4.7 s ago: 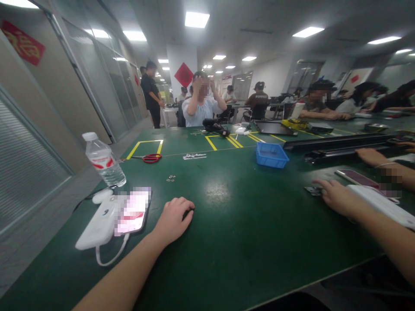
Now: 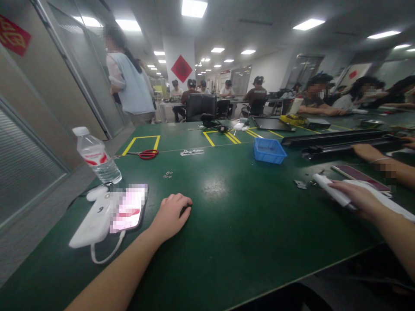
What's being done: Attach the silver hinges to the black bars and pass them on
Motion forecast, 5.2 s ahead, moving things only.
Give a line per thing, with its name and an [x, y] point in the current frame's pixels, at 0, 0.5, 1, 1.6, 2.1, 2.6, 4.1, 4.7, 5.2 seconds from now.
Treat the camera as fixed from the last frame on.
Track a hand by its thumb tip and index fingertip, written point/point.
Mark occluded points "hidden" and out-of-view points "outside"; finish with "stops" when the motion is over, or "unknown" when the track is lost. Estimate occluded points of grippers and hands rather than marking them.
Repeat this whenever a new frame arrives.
black bar with silver edges: hidden [324, 193] [250, 199] [227, 217] [227, 217] [227, 217] [227, 217] [220, 225] [220, 229]
silver hinge plate: [300, 184] [300, 184] [300, 184] [300, 184] [300, 184] [300, 184] [300, 184] [180, 201] [175, 196]
left hand: [189, 208]/[192, 207] [189, 208]/[192, 207] [189, 208]/[192, 207] [197, 219]/[206, 212] [198, 220]/[211, 211] [203, 215]/[215, 206] [184, 207]/[190, 193] [177, 209]/[180, 205] [175, 201]/[181, 187]

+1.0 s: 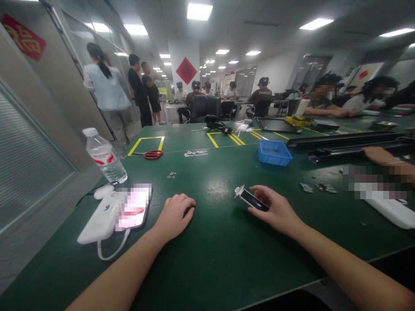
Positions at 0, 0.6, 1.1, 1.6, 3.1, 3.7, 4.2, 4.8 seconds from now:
black bar with silver edges: [254, 201] [231, 218] [231, 218] [231, 218] [231, 218] [223, 226] [223, 230] [224, 232]
silver hinge plate: [306, 187] [306, 187] [306, 187] [306, 187] [306, 187] [184, 201] [179, 196] hidden
silver hinge plate: [328, 187] [328, 187] [328, 187] [328, 187] [328, 187] [328, 187] [328, 187] [186, 182]
left hand: [193, 208]/[196, 207] [200, 219]/[210, 213] [201, 220]/[214, 212] [207, 216]/[219, 207] [187, 207]/[193, 193] [181, 209]/[183, 205] [179, 201]/[185, 188] [180, 191]/[183, 184]
right hand: [251, 207]/[250, 191] [250, 188]/[247, 182] [310, 174]/[308, 177] [278, 175]/[275, 177] [216, 185]/[207, 186] [209, 226]/[201, 207] stops

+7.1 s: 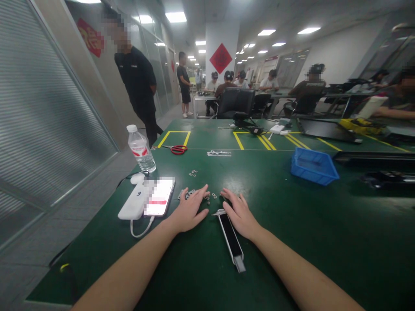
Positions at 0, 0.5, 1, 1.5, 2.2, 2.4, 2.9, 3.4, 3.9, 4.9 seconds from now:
left hand: [207, 210]/[210, 186] [200, 206]/[207, 188] [200, 206]/[208, 193] [201, 203]/[208, 200] [214, 216]/[218, 218] [213, 214]/[219, 217] [211, 214]/[218, 218] [211, 214]/[215, 216] [213, 217]/[214, 218] [214, 218]/[213, 216]
right hand: [224, 203]/[221, 190] [224, 204]/[220, 193] [225, 209]/[222, 201] [228, 208]/[224, 211] [230, 210]/[228, 216] [231, 210]/[228, 215] [230, 210]/[227, 215] [231, 210]/[227, 214] [231, 209]/[228, 214] [226, 212]/[226, 217]

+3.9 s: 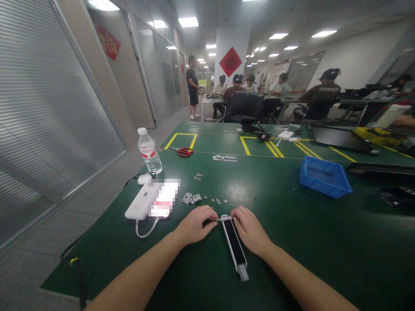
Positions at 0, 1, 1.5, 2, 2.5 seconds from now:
left hand: [216, 223]/[217, 224] [217, 223]/[216, 221] [215, 224]/[219, 213] [214, 223]/[220, 218] [214, 223]/[218, 219]
right hand: [235, 216]/[231, 221] [230, 219]/[229, 223] [231, 214]/[227, 194] [249, 214]/[240, 207] [249, 214]/[243, 207]

